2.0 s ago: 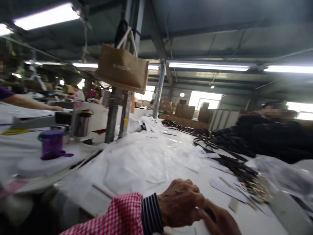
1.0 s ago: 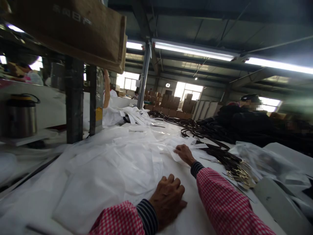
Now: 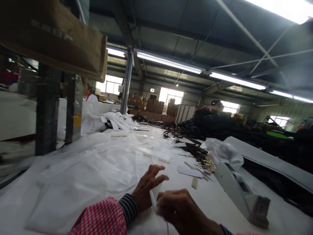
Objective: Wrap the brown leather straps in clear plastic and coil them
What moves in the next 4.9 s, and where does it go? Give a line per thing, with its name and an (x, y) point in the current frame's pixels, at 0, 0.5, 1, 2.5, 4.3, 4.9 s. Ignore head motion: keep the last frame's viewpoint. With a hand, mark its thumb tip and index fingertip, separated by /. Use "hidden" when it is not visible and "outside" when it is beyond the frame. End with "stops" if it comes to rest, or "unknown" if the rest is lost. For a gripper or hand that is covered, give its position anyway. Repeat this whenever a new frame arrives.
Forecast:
long clear plastic sleeve: (156, 197) (155, 198) (208, 217) hidden (185, 173) (180, 183)
left hand: (164, 187)/(166, 177) (130, 151)/(129, 148) (187, 219)/(187, 184) outside (189, 175)/(183, 180) (181, 179)/(178, 189)

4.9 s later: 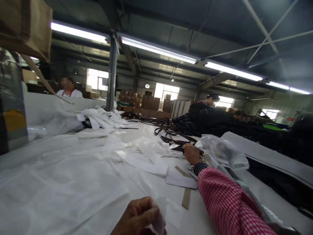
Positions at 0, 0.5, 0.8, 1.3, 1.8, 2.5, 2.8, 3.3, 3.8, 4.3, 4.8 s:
long clear plastic sleeve: (159, 214) (163, 215) (157, 232) outside hidden hidden hidden hidden hidden hidden hidden
brown leather strap with gold clasps: hidden (176, 145) (176, 134) outside outside hidden hidden hidden hidden hidden hidden
left hand: (160, 208)/(157, 223) (163, 215)/(159, 226) (164, 214)/(160, 228) outside unknown
right hand: (181, 151)/(183, 150) (180, 152)/(179, 152) (178, 129)/(181, 137) unknown

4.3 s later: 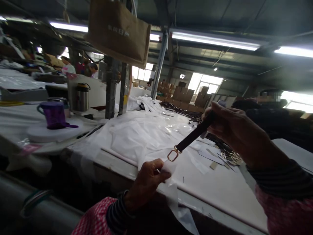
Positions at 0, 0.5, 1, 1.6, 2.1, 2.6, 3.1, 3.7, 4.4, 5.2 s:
long clear plastic sleeve: (174, 199) (195, 205) (211, 219) (217, 221) (223, 230) (237, 218) (273, 230) (249, 222) (234, 224) (225, 224)
brown leather strap with gold clasps: (203, 127) (238, 141) (259, 159) (262, 165) (271, 176) (301, 171) outside (304, 171) (283, 174) (261, 185)
left hand: (172, 175)/(171, 176) (198, 198)/(199, 196) (218, 212)/(213, 210) (213, 190)/(211, 200) (231, 202)/(225, 215) (256, 188)/(250, 200) (307, 203)/(276, 183) (284, 198)/(262, 168) (269, 202)/(250, 162) (259, 224)/(251, 221)
right hand: (209, 104)/(209, 116) (246, 117)/(239, 130) (268, 136)/(258, 148) (269, 147)/(258, 156) (275, 160)/(266, 171) (312, 149)/(300, 162) outside (307, 151)/(294, 164) (280, 179)/(268, 183) (282, 177)/(247, 181)

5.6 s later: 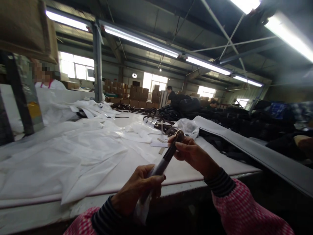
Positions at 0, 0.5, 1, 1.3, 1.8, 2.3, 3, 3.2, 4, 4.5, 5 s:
long clear plastic sleeve: (144, 202) (143, 207) (143, 204) (148, 201) (148, 205) (147, 196) (158, 189) (160, 166) (156, 166) (151, 176) (159, 183)
brown leather strap with gold clasps: (171, 150) (168, 155) (167, 156) (168, 154) (168, 155) (164, 152) (170, 142) (167, 129) (157, 123) (159, 115) (165, 145)
left hand: (166, 178)/(164, 181) (169, 170)/(168, 172) (167, 172)/(164, 175) (172, 171)/(172, 170) (175, 170)/(172, 174) (170, 164)/(166, 171) (184, 148)/(178, 153) (198, 106)/(189, 114) (178, 107)/(171, 110) (176, 95)/(172, 97) (192, 118)/(183, 122)
right hand: (175, 143)/(170, 142) (167, 166)/(161, 162) (165, 147)/(164, 148) (166, 154)/(164, 154) (170, 136)/(161, 141) (169, 132)/(158, 137) (173, 119)/(159, 132) (184, 80)/(162, 91) (162, 86)/(160, 86) (168, 79)/(167, 83) (168, 107)/(164, 107)

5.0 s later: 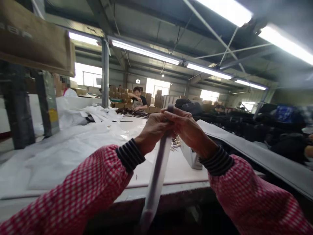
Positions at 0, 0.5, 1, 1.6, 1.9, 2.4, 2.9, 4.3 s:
long clear plastic sleeve: (158, 173) (171, 169) (158, 156) (167, 142) (167, 143) (163, 145) (159, 147) (186, 170)
brown leather strap with gold clasps: (163, 144) (172, 144) (165, 132) (168, 126) (169, 121) (159, 126) (161, 136) (163, 145)
left hand: (184, 122)/(178, 125) (170, 136)/(171, 144) (176, 98)/(175, 102) (182, 77)/(181, 84) (180, 93)/(180, 99) unknown
right hand: (165, 114)/(162, 113) (170, 121)/(172, 116) (190, 81)/(186, 88) (215, 56)/(197, 72) (239, 38)/(221, 46) (195, 67)/(194, 72) (221, 31)/(209, 49) (169, 143)/(181, 153)

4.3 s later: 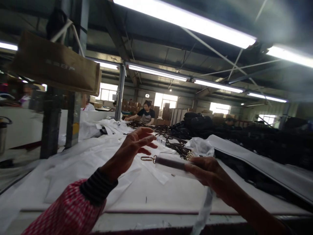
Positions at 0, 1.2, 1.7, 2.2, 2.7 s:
long clear plastic sleeve: (206, 199) (188, 154) (199, 166) (199, 177) (200, 196)
brown leather strap with gold clasps: (179, 165) (173, 151) (182, 163) (185, 176) (190, 200)
right hand: (185, 164)/(199, 177) (307, 174)/outside outside (234, 233)/(223, 216) (205, 197)/(196, 191)

